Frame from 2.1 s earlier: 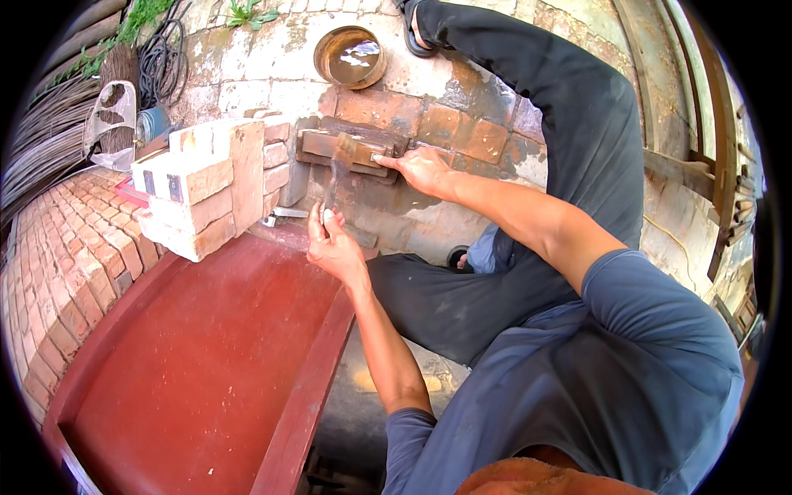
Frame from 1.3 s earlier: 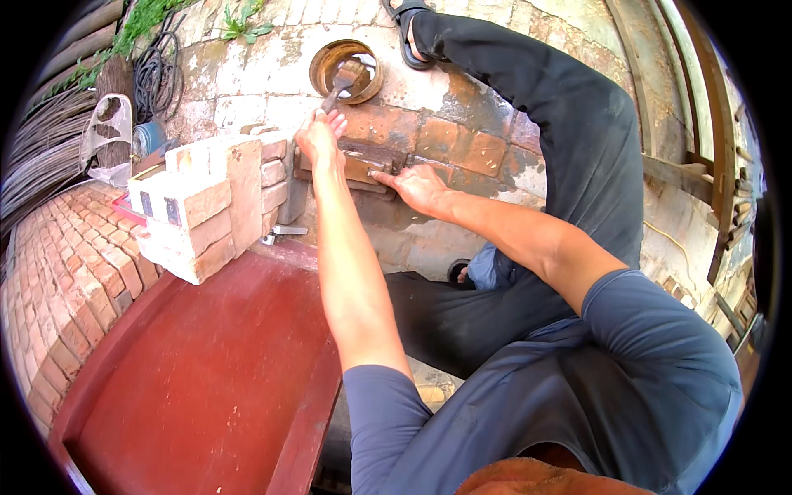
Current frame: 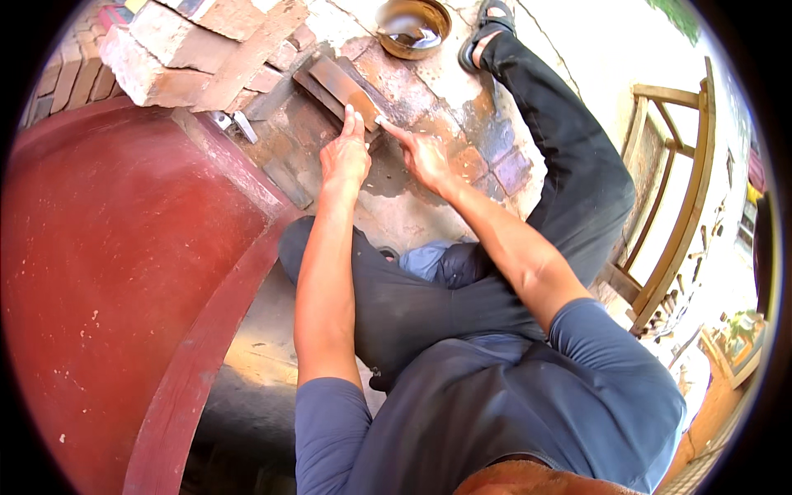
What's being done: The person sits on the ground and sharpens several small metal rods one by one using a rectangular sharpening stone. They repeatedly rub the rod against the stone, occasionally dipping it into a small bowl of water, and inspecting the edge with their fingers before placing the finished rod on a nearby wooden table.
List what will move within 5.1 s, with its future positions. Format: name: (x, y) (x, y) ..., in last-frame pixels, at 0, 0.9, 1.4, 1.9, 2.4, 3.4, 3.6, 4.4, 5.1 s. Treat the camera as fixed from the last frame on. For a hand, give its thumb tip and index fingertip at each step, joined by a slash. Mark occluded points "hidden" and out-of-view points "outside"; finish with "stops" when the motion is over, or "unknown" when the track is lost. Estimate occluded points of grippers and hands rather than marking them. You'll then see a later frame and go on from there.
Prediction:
wooden-handled metal chisel: (385, 127) (385, 122) (387, 124) (389, 130) (386, 125) (387, 122) (385, 120) (376, 111) (377, 115)
right hand: (409, 148)/(382, 121) (404, 139)/(378, 109) (401, 138)/(379, 114) (405, 148)/(384, 121) (400, 141)/(379, 114) (409, 143)/(381, 112) (409, 146)/(382, 118) (397, 132)/(374, 105) (400, 139)/(377, 113)

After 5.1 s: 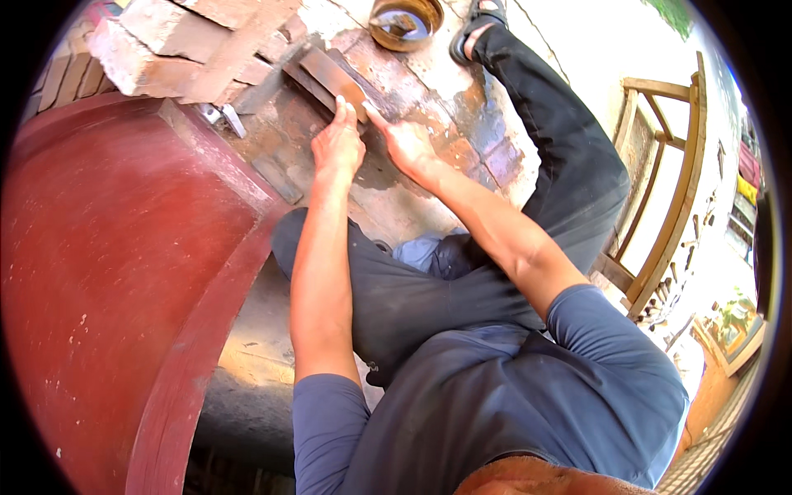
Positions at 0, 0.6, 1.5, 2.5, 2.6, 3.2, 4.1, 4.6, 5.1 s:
wooden-handled metal chisel: (370, 111) (372, 108) (370, 108) (392, 135) (383, 127) (387, 125) (372, 107) (402, 116) (445, 226)
left hand: (350, 135)/(350, 106) (351, 132)/(350, 104) (356, 132)/(351, 103) (354, 128)/(351, 102) (353, 127)/(350, 100) (352, 128)/(350, 103) (355, 128)/(350, 103) (345, 124)/(339, 100) (427, 248)/(440, 226)
right hand: (393, 135)/(370, 109) (393, 133)/(374, 105) (396, 135)/(371, 108) (393, 140)/(372, 110) (390, 137)/(369, 108) (391, 137)/(373, 109) (401, 133)/(376, 105) (414, 128)/(402, 92) (447, 204)/(408, 190)

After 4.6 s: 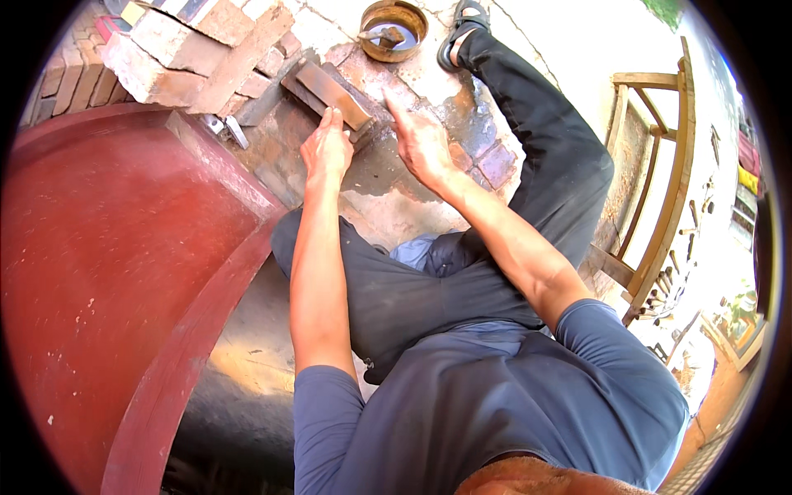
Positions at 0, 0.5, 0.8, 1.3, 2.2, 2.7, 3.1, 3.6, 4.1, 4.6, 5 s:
wooden-handled metal chisel: (396, 121) (429, 214) (449, 248) (462, 289) (460, 280) (461, 281) (462, 287) (460, 293) (454, 297) (421, 298) (416, 288)
left hand: (344, 130)/(338, 109) (415, 238)/(430, 219) (454, 271)/(447, 258) (459, 295)/(449, 279) (455, 291)/(449, 277) (459, 291)/(447, 280) (459, 288)/(448, 280) (451, 279)/(439, 277) (434, 273)/(425, 279) (401, 272)/(397, 267) (397, 260)/(383, 258)
right hand: (407, 133)/(395, 99) (429, 192)/(393, 182) (463, 240)/(428, 224) (474, 281)/(460, 281) (488, 236)/(464, 255) (466, 250)/(451, 251) (484, 272)/(450, 270) (497, 290)/(467, 298) (505, 308)/(470, 310) (469, 331)/(456, 326) (477, 326)/(454, 334)

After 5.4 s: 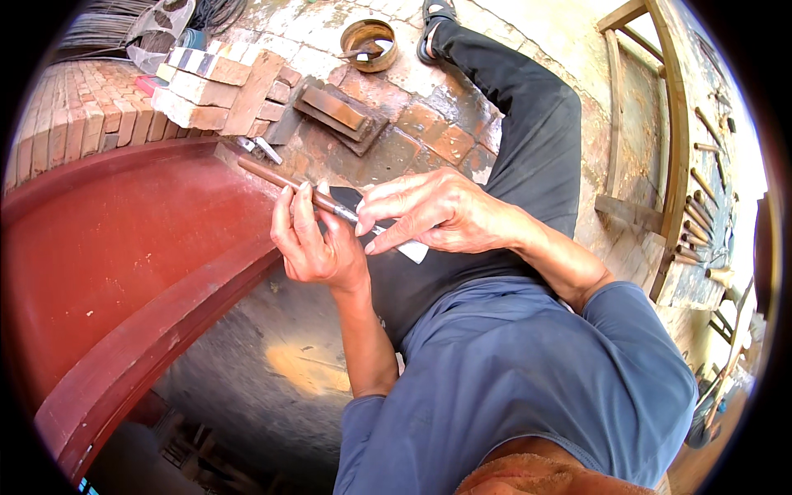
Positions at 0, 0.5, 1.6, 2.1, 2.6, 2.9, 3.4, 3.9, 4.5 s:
wooden-handled metal chisel: (337, 208) (400, 195) (374, 116) (368, 116) (374, 122) (374, 122) (371, 117) stops
left hand: (315, 194)/(301, 182) (397, 192)/(393, 176) (371, 154)/(348, 128) stops
right hand: (404, 241)/(377, 246) (411, 194)/(391, 183) (386, 121)/(378, 117) (383, 121)/(371, 116) (382, 127)/(378, 126) (382, 126)/(376, 123) stops

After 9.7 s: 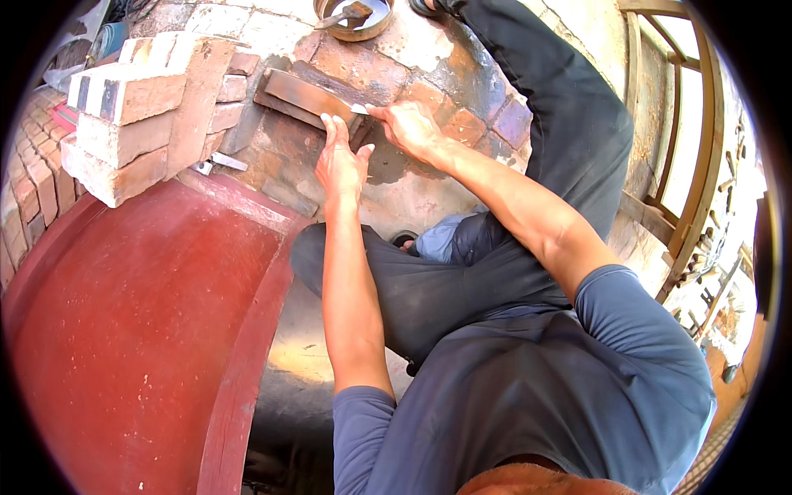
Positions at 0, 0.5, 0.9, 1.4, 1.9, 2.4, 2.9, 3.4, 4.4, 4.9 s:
small paintbrush: (342, 17) (342, 17) (342, 17) (344, 16) (309, 48) (311, 114) (284, 108) (335, 15) stops
wooden-handled metal chisel: (368, 110) (366, 106) (371, 105) (374, 102) (378, 99) (381, 99) (377, 101) (362, 107) (358, 101) (369, 110)
left hand: (370, 145)/(336, 116) (369, 146)/(335, 118) (329, 101)/(309, 97) (318, 33)/(313, 32) (267, 86)/(263, 77) (268, 155)/(264, 146) (246, 155)/(243, 148) (298, 34)/(292, 34) (349, 146)/(332, 114) (349, 147)/(333, 116)
right hand: (382, 116)/(372, 111) (376, 115)/(377, 115) (389, 114)/(383, 114) (387, 108)/(385, 113) (392, 109)/(382, 102) (395, 110)/(386, 102) (393, 112)/(381, 104) (383, 119)/(365, 106) (385, 114)/(365, 102) (387, 122)/(371, 111)

